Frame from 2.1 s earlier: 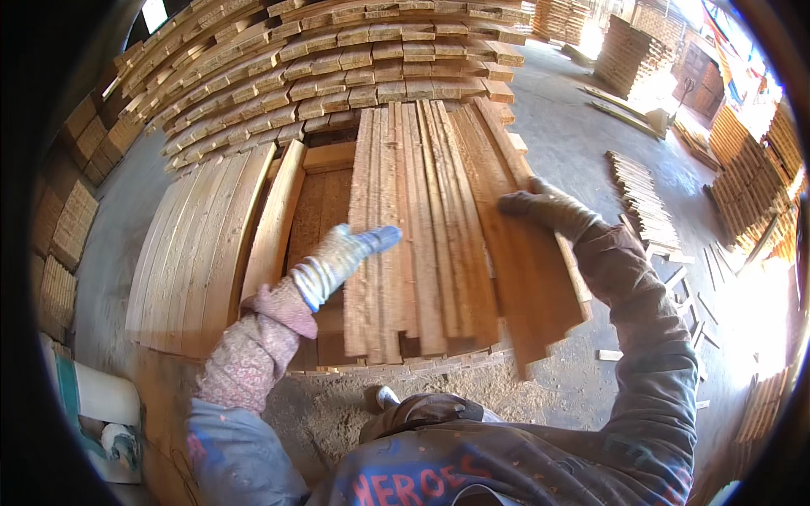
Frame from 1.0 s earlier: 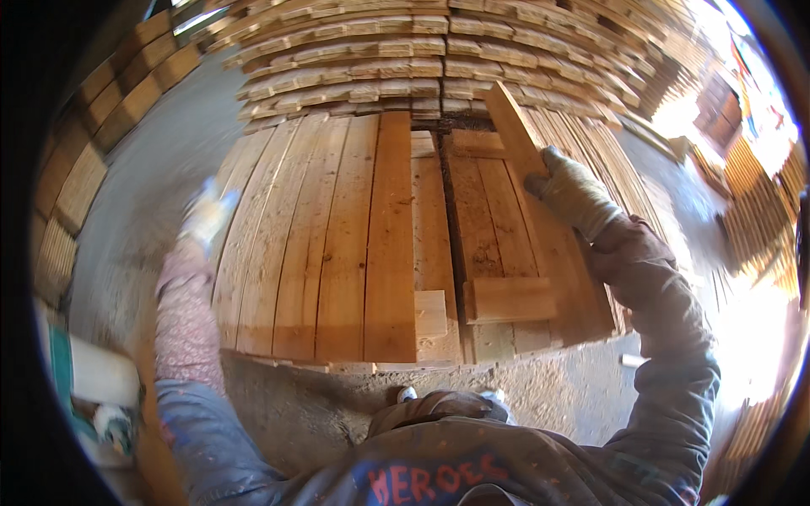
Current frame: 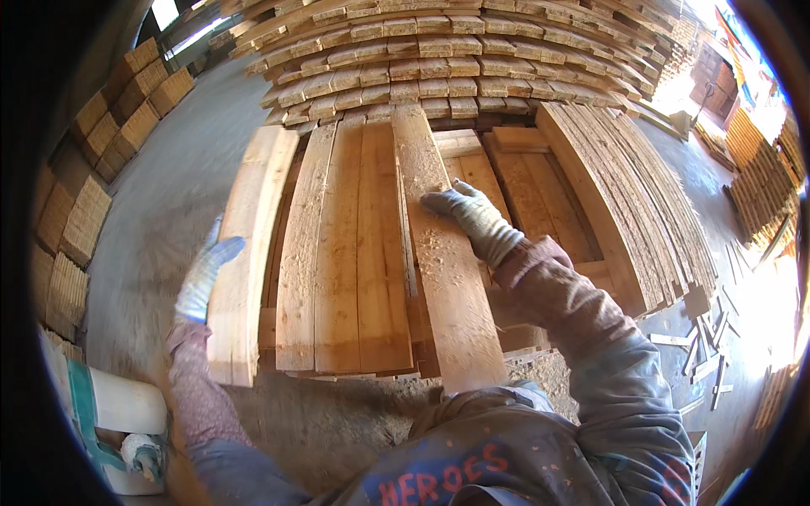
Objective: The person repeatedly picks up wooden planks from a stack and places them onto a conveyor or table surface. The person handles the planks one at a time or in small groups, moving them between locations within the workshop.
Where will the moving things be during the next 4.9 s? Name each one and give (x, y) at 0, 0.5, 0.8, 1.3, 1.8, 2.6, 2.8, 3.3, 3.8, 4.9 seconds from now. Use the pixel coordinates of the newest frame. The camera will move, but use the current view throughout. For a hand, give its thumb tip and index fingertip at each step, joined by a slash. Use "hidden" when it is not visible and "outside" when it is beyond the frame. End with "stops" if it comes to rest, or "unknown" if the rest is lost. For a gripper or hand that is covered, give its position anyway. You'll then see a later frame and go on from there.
large bundle of wooden planks: (626, 202) (626, 202) (626, 202) (618, 215) (600, 207) (618, 210) (618, 218) (712, 263) (632, 501) outside
small stack of wooden planks: (247, 247) (322, 235) (533, 221) (544, 224) (541, 213) (535, 217) (522, 217) hidden hidden hidden
sawdust-covered stack of planks: (443, 247) (472, 247) (569, 234) (564, 224) (549, 222) (525, 224) (519, 229) hidden hidden hidden
left hand: (236, 237)/(229, 218) (288, 211)/(288, 180) (505, 186)/(474, 144) (538, 201)/(480, 193) (524, 203)/(505, 207) (467, 225)/(468, 220) (435, 236)/(442, 231) (561, 134)/(565, 136) (708, 440)/(700, 449) (710, 275)/(712, 254)
right hand: (425, 183)/(418, 189) (450, 184)/(443, 162) (562, 201)/(574, 160) (681, 172)/(670, 163) (672, 196)/(656, 195) (663, 206)/(656, 198) (675, 207)/(667, 196) (725, 327)/(734, 313) outside outside

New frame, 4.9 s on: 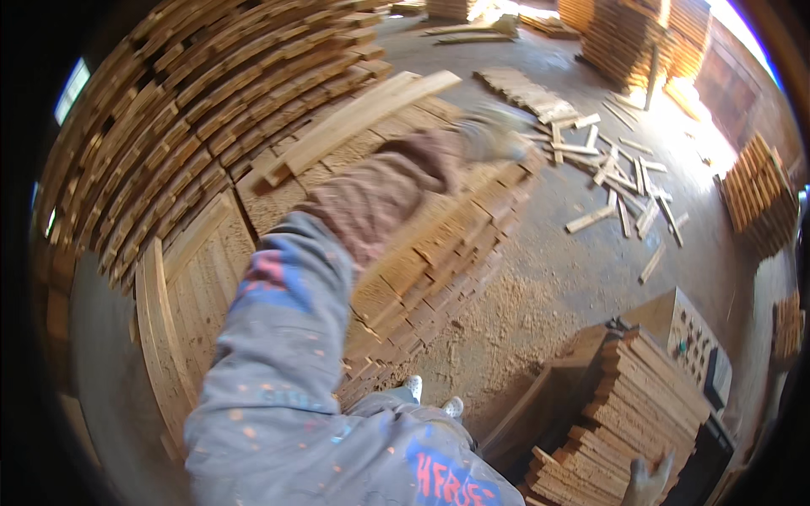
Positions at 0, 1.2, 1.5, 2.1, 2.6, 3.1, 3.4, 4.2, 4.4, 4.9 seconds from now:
large bundle of wooden planks: (620, 430) hidden hidden (623, 458) stops
few wooden planks: (158, 342) (158, 342) (176, 370) (189, 357) (200, 346) (464, 389) (513, 273) (415, 194) (370, 202) (370, 202)
bundle of wooden planks: (354, 123) (420, 208) (418, 196) (296, 259) (296, 259) (296, 259) (296, 259) (442, 196) (412, 197) (412, 197)
wooden spacer plank: hidden (260, 386) (260, 386) (260, 386) (240, 385) (208, 253) (184, 281) (381, 203) (340, 223) hidden
wooden spacer plank: (196, 234) (196, 234) (196, 234) (196, 234) (196, 234) (196, 234) (200, 278) (392, 198) (347, 218) hidden
sawdust-covered stack of planks: hidden hidden hidden hidden hidden (254, 310) (254, 310) (254, 310) (254, 310) (260, 274)
left hand: (525, 159)/(520, 134) (372, 299)/(354, 275) (153, 322)/(128, 312) (164, 375)/(162, 360) (201, 438)/(181, 387) (173, 282)/(173, 258) (158, 335)/(147, 307) (406, 201)/(351, 193) (336, 223)/(304, 196) (163, 391)/(163, 383)
right hand: (642, 455)/(663, 449) (391, 171)/(408, 154) (396, 185)/(414, 140) (168, 353)/(172, 333) (170, 344)/(176, 272) (409, 381)/(488, 287) (471, 230)/(502, 186) (432, 161)/(438, 157) (339, 173)/(352, 117) (263, 266)/(275, 264)

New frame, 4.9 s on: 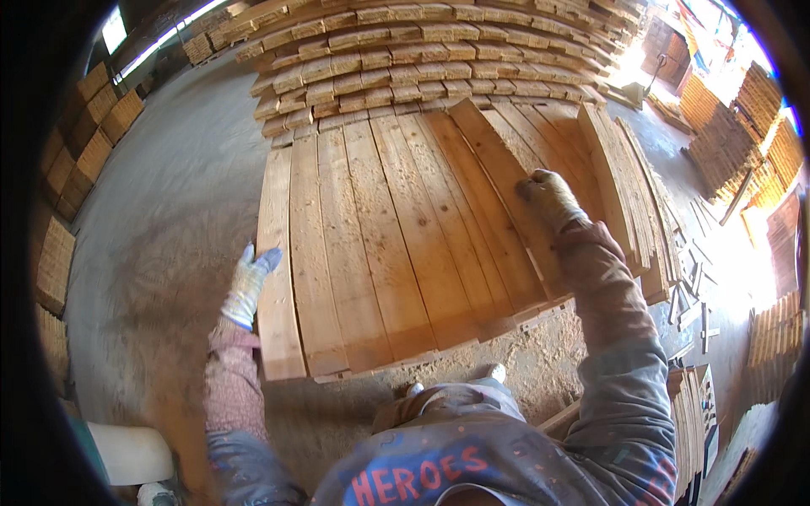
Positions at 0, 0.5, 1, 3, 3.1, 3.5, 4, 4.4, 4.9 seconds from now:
large bundle of wooden planks: (686, 424) (686, 424) (686, 424) (686, 424) (686, 424) (686, 424) (655, 499) (666, 473) (673, 430)
bundle of wooden planks: (639, 202) (639, 202) (639, 202) (704, 325) (713, 338) outside outside outside outside
small stack of wooden planks: (276, 259) (295, 255) (329, 248) hidden hidden hidden hidden hidden hidden
sawdust-covered stack of planks: (513, 190) (504, 197) (485, 205) hidden hidden hidden hidden hidden hidden
left hand: (272, 253)/(267, 245) (288, 249)/(299, 252) (299, 252)/(309, 242) (653, 200)/(642, 201) (662, 218)/(654, 217) outside outside outside (533, 132)/(523, 113)
right hand: (519, 185)/(523, 191) (513, 181)/(507, 185) (489, 184)/(473, 179) (714, 338)/(718, 318) (712, 370)/(718, 351) outside outside outside outside

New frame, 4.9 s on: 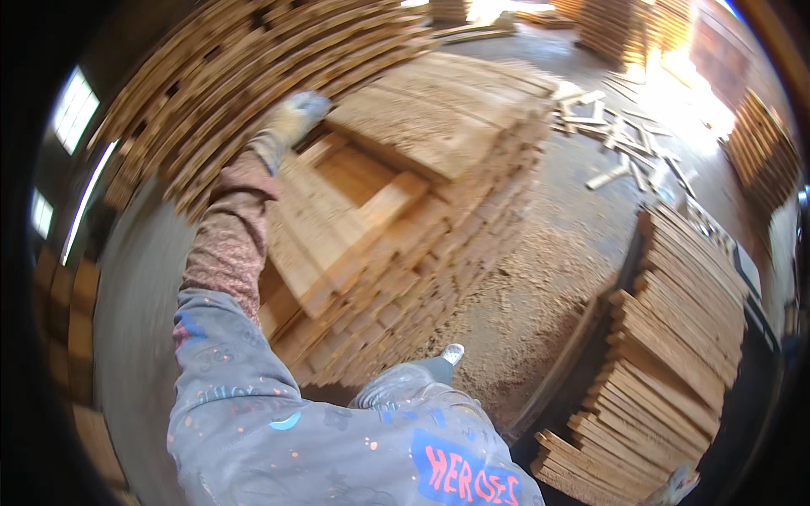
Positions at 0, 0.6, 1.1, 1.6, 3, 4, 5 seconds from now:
bundle of wooden planks: (633, 424) (620, 316) stops
small bundle of wooden planks: (310, 228) (265, 238) (290, 210) (288, 230) outside hidden outside
left hand: (334, 109)/(330, 102) (278, 234)/(286, 237) (300, 215)/(310, 215) (282, 228)/(259, 215) (663, 453)/(674, 444) (722, 251)/(720, 253) (640, 166)/(654, 225)
right hand: (684, 454)/(693, 452) (354, 239)/(356, 197) (460, 88)/(472, 54) (303, 221)/(316, 216) outside unknown

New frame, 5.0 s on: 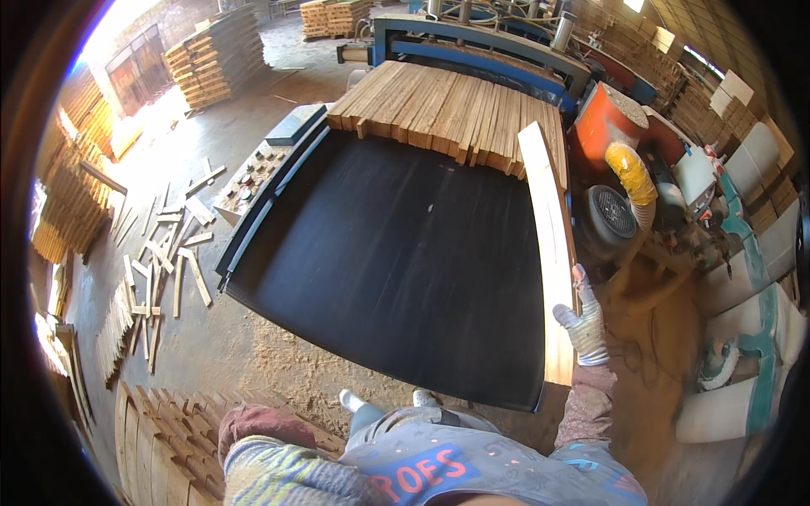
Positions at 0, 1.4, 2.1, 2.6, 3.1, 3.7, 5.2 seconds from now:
small bundle of wooden planks: (553, 253) (309, 218) (252, 223) (227, 228) (219, 221) stops
bundle of sawdust-covered planks: (169, 472) (169, 472) (169, 472) (169, 472) (169, 472) (214, 505) (176, 499)
left hand: outside outside (133, 381)/(145, 366) (121, 392)/(128, 364) (129, 448)/(131, 441) outside outside
right hand: (554, 307)/(572, 268) (334, 247)/(344, 229) (254, 233)/(283, 229) (240, 248)/(261, 227) (121, 328)/(113, 313) (121, 435)/(121, 433) (133, 487)/(146, 496)

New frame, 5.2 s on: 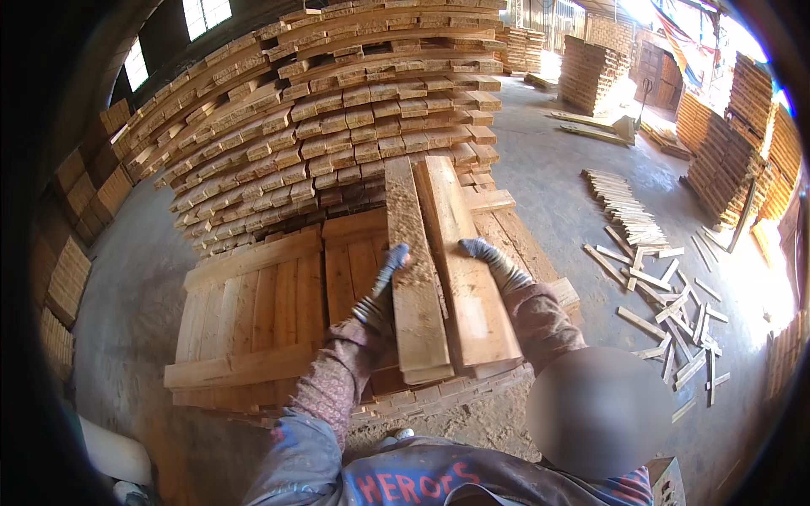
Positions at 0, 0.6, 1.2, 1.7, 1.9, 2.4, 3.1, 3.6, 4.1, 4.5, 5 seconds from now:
bundle of sawdust-covered planks: (443, 266) (435, 272) (620, 397) outside outside stops
pair of wooden spacer planks: (247, 367) (247, 367) (247, 367) (247, 367) (247, 367) (247, 367) (241, 255) (263, 255) (245, 252) (362, 302) (407, 343)
pair of wooden spacer planks: (557, 293) (557, 293) (557, 293) (557, 293) (557, 293) (557, 293) (418, 216) (424, 231) (452, 223) (423, 312) (452, 343)
left hand: (397, 251)/(401, 247) (396, 267)/(395, 258) (573, 368)/(596, 336) outside outside (376, 353)/(397, 295) (274, 278)/(273, 236) (251, 288)/(256, 260) (265, 271)/(257, 259) (382, 237)/(388, 255) (368, 259)/(369, 273)
right hand: (464, 242)/(452, 245) (467, 263)/(467, 263) (596, 443)/(633, 428) outside outside (566, 433)/(599, 401) (429, 231)/(422, 195) (420, 230)/(432, 206) (436, 241)/(450, 220) (378, 265)/(428, 260) (430, 285)/(486, 273)

